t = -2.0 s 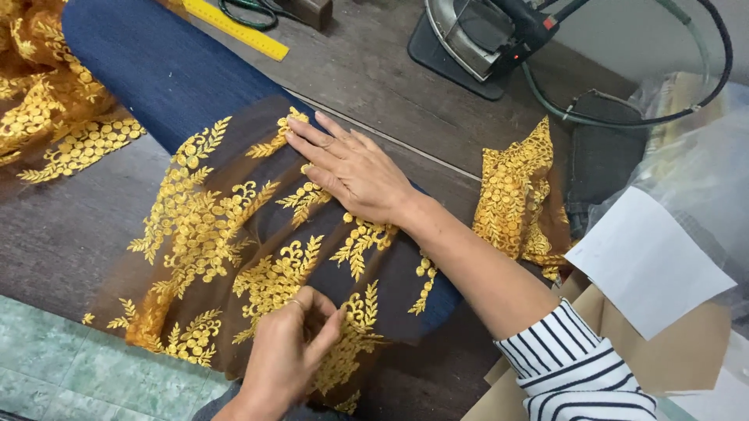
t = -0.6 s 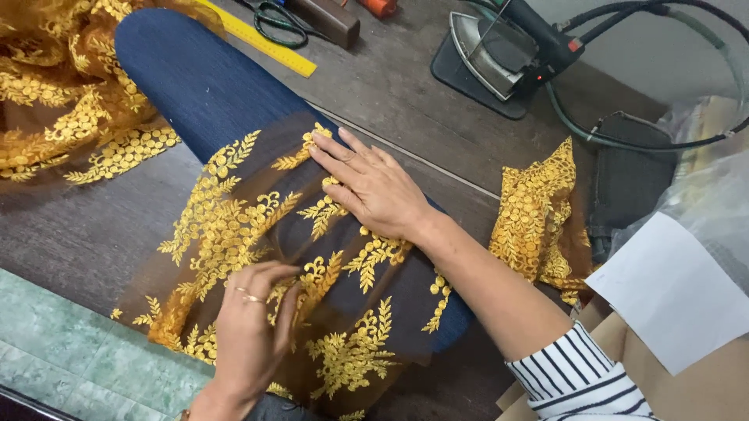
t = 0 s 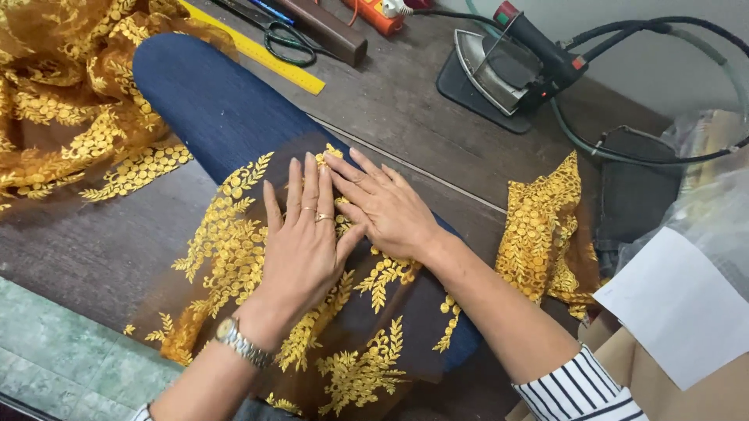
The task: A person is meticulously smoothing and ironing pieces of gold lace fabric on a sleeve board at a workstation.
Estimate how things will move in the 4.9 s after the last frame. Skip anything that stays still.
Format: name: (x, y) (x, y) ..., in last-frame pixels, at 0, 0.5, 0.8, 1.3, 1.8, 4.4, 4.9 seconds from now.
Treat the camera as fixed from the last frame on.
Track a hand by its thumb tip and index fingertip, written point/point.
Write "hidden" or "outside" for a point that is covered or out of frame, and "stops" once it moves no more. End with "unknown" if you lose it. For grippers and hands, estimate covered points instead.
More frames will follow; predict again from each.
sheer brown lace panel with gold embroidery: (302, 281) (308, 267) (303, 264) (317, 254) (307, 218) hidden (308, 212)
steam iron with black handle: (515, 67) (515, 67) (515, 67) (515, 67) (506, 60) (491, 105) (494, 83)
right hand: (340, 206)/(323, 166) (442, 172)/(427, 143) (415, 245)/(407, 207) (448, 204)/(443, 158) (526, 58)/(540, 37) (545, 107)/(539, 98) (509, 65)/(519, 59)

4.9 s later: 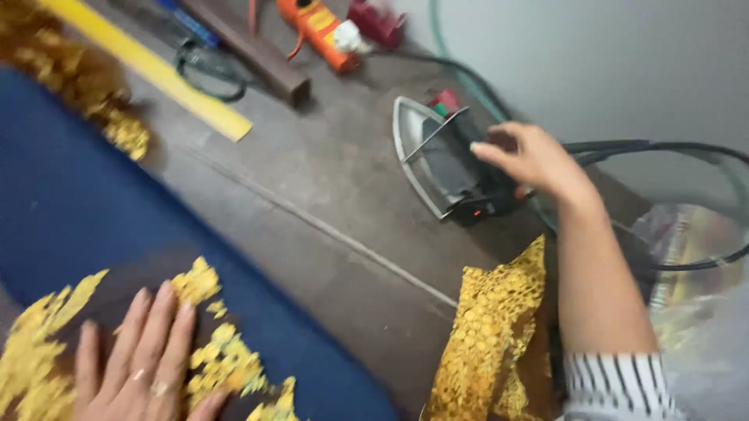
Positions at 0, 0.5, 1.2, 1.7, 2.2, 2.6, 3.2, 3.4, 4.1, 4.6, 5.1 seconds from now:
sheer brown lace panel with gold embroidery: (152, 363) outside outside outside outside outside outside outside outside outside outside
steam iron with black handle: (456, 161) (446, 195) outside outside outside outside (373, 384) (413, 420) (433, 228) stops
left hand: (235, 384)/(190, 301) (225, 403)/(178, 318) outside/(164, 330) (139, 393)/(169, 308) (151, 390)/(172, 311) (128, 376)/(163, 312) (122, 354)/(158, 318) (123, 348)/(157, 315) (134, 366)/(147, 318) (126, 369)/(135, 322) outside
right hand: (474, 149)/(489, 135) (435, 145)/(452, 171) outside outside outside outside (364, 283)/(420, 351) (426, 304)/(476, 401) (430, 178)/(443, 199) outside/(161, 332) outside/(151, 348)

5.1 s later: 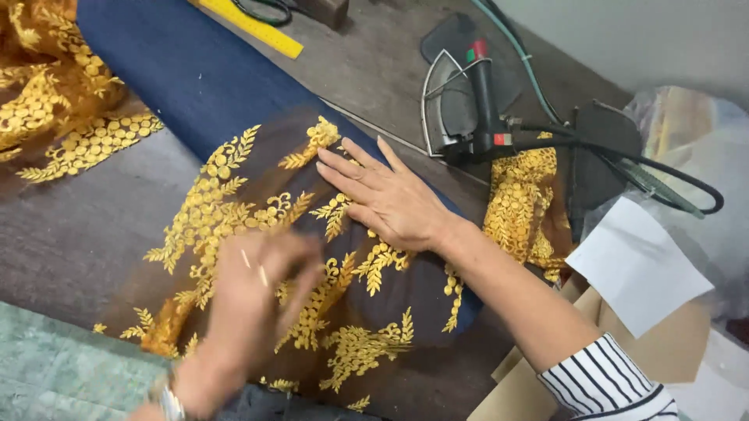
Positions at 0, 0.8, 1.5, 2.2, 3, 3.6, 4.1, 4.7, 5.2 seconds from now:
sheer brown lace panel with gold embroidery: (287, 263) (297, 280) (300, 281) (300, 271) (292, 269) (296, 275) (297, 270) (293, 265) (275, 278)
steam iron with black handle: (470, 108) (470, 108) (470, 108) (470, 108) (470, 108) (470, 108) (470, 108) (465, 109) (556, 175)
left hand: (318, 256)/(314, 245) (288, 338)/(283, 332) (376, 319)/(365, 324) (347, 289)/(330, 274) (377, 315)/(355, 310) (325, 216)/(295, 171) stops
right hand: (346, 210)/(319, 167) (347, 220)/(317, 175) (346, 217)/(318, 174) (345, 216)/(321, 172) (341, 219)/(314, 173) (340, 223)/(311, 177) (448, 110)/(439, 75) (465, 57)/(465, 83) (565, 107)/(595, 177)

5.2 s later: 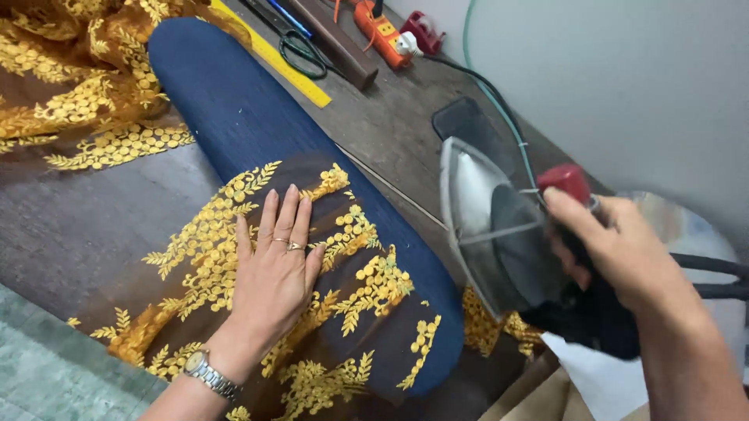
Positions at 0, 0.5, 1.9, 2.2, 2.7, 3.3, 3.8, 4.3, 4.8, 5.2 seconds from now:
sheer brown lace panel with gold embroidery: (267, 295) (249, 290) (263, 289) (257, 284) (264, 288) (258, 287) (259, 288) (262, 290) (259, 287) (265, 287)
steam iron with black handle: (532, 246) (402, 260) (405, 266) (388, 233) (358, 241) (369, 224) (457, 209) (408, 287) (354, 299) (407, 200)
left hand: (324, 248)/(310, 196) (318, 245)/(302, 196) (290, 239)/(289, 197) (240, 212)/(250, 182) (214, 209)/(211, 212) (198, 200)/(177, 196) (203, 202)/(185, 199) (205, 203)/(186, 206) (209, 204)/(192, 209) (214, 204)/(194, 203)
right hand: (546, 191)/(566, 254) (385, 224)/(419, 258) (400, 226)/(438, 257) (377, 182)/(413, 218) (334, 195)/(379, 226) (337, 168)/(388, 204) (442, 154)/(475, 215) (395, 246)/(442, 274) (325, 278)/(377, 291) (385, 140)/(425, 180)

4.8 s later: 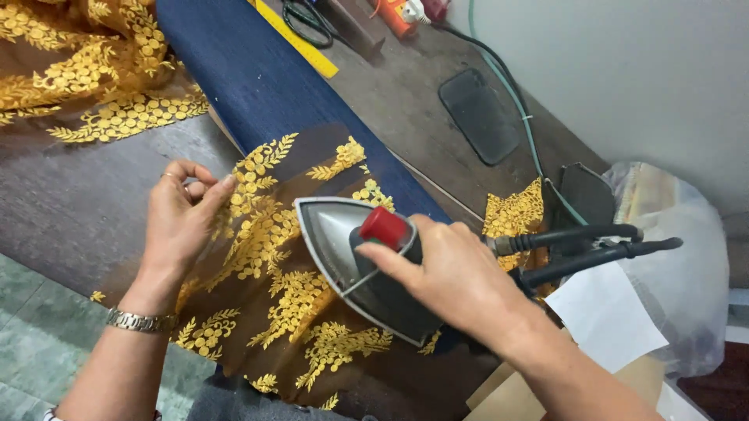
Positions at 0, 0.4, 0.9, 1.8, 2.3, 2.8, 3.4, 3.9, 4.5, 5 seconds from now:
sheer brown lace panel with gold embroidery: (283, 260) (290, 260) (304, 253) (318, 225) (305, 223) (293, 221) (300, 278) (294, 281) (289, 288) (303, 285)
steam iron with black handle: (380, 269) (429, 174) (393, 205) (497, 134) stops
long dark brown wooden block: (353, 27) (353, 27) (353, 27) (353, 27) (353, 27) outside (518, 87) (432, 204) (363, 246) (520, 229)
left hand: (231, 178)/(214, 183) (236, 178)/(216, 177) (245, 170)/(224, 179) (248, 191)/(232, 200) unknown
right hand: (360, 249)/(406, 261) (411, 112)/(448, 152) (384, 161)/(396, 180) (493, 77)/(504, 105) (468, 53)/(490, 61) (342, 28)/(360, 12) (532, 173)/(502, 154) (430, 294)/(468, 231) (374, 316)/(391, 259) (502, 282)/(529, 246)

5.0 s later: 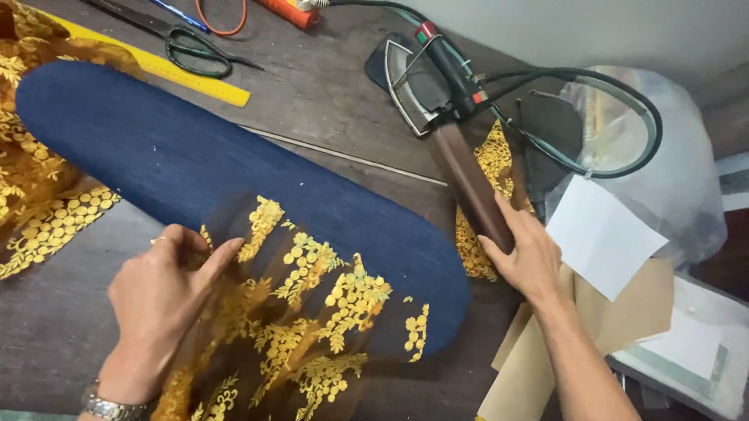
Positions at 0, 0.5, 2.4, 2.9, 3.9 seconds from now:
sheer brown lace panel with gold embroidery: (281, 322) (276, 313) outside (295, 285) (316, 305)
long dark brown wooden block: (470, 187) (449, 206) (435, 184) stops
left hand: (239, 243)/(203, 256) (248, 240)/(253, 225) outside (285, 153)/(292, 144) (217, 242)/(198, 219)
right hand: (482, 239)/(495, 194) (446, 233)/(461, 203) outside (413, 220)/(415, 210) (412, 221)/(375, 198)

